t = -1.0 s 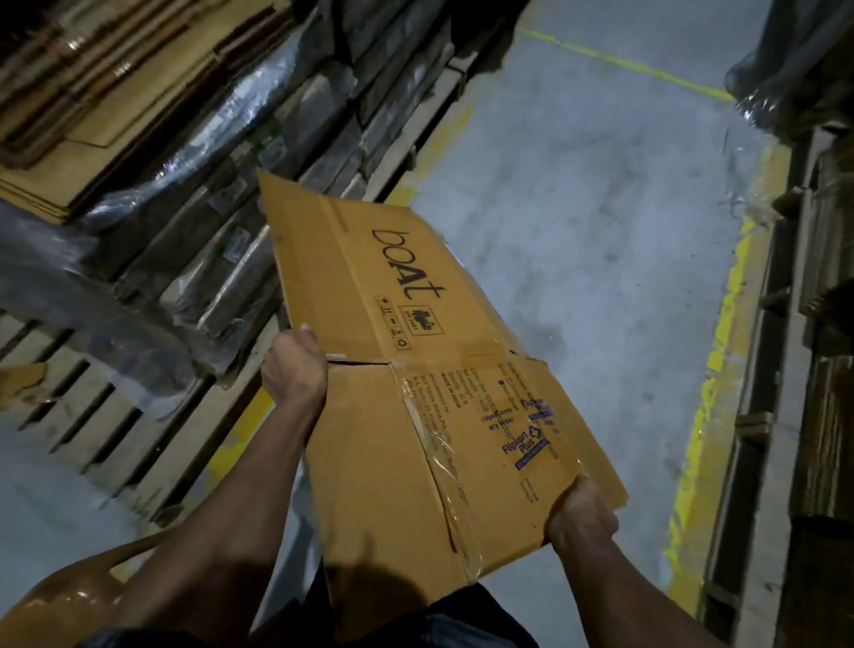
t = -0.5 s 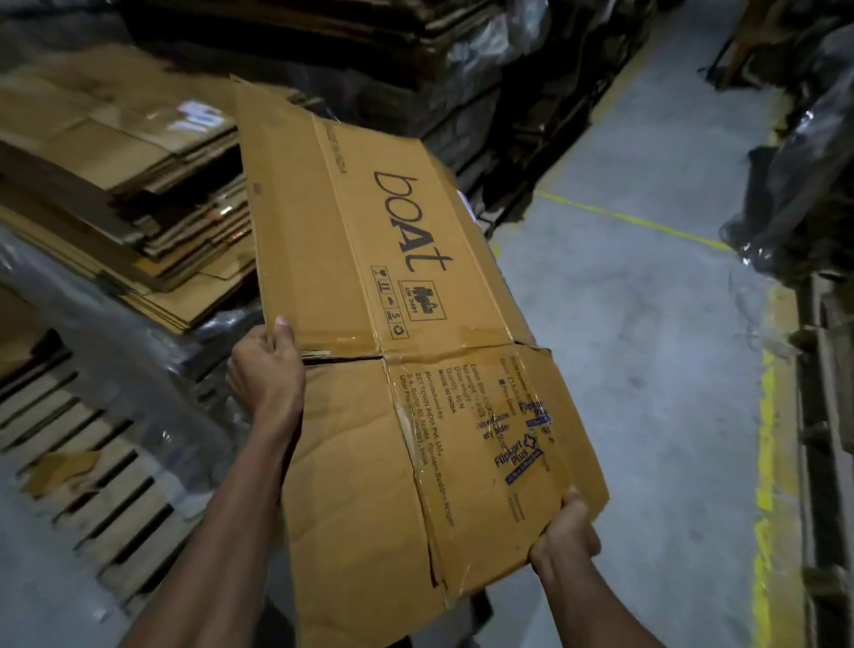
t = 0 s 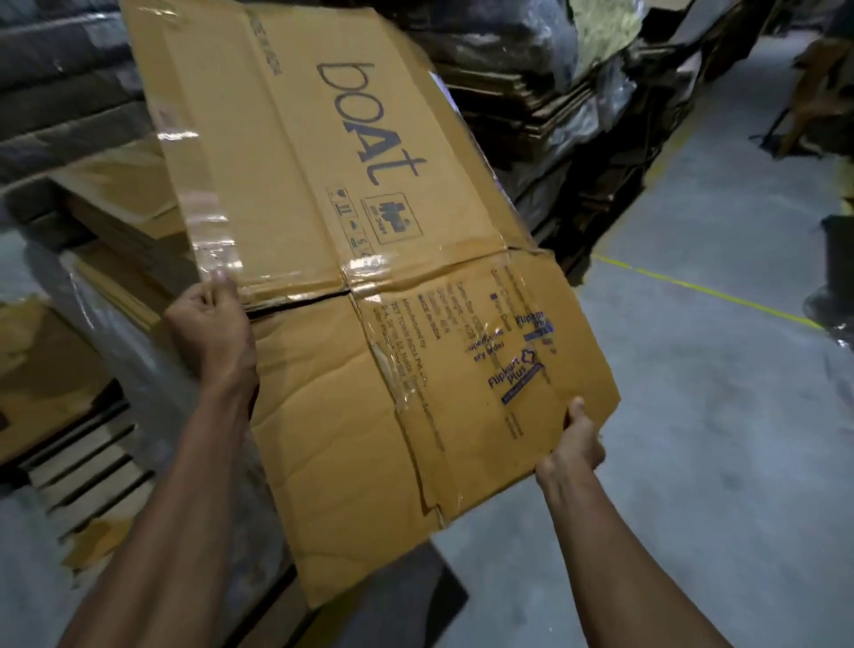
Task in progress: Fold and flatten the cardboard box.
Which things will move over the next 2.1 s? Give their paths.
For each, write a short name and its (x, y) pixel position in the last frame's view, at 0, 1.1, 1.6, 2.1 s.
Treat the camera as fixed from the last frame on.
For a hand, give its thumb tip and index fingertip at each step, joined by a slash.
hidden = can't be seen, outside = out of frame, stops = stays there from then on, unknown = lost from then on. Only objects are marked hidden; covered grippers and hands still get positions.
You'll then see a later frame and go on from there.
flattened brown boAt cardboard box: (390, 278) (270, 174) (267, 158) (256, 155)
left hand: (220, 270)/(237, 297) (196, 232)/(186, 245) (305, 234)/(271, 227) (282, 236)/(252, 219)
right hand: (567, 394)/(557, 403) (375, 209)/(392, 194) (351, 208)/(383, 196) (334, 204)/(338, 190)

